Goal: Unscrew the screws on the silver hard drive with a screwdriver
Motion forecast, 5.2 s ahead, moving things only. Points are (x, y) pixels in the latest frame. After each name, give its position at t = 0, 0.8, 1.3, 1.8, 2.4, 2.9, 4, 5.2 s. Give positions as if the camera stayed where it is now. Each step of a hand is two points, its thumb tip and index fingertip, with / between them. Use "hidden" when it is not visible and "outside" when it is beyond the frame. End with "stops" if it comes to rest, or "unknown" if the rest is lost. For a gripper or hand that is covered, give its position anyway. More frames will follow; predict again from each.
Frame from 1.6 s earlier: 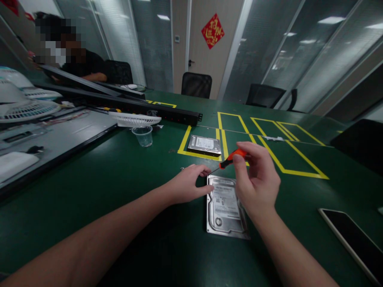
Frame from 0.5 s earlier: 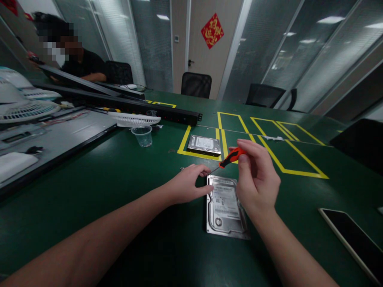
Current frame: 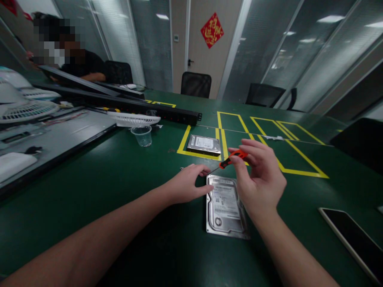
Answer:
right hand: (234, 160)/(238, 149) (232, 159)/(239, 148) (242, 158)/(235, 146) (232, 160)/(237, 149) (236, 158)/(238, 149) (235, 159)/(238, 151) (242, 158)/(234, 145) (237, 157)/(235, 147)

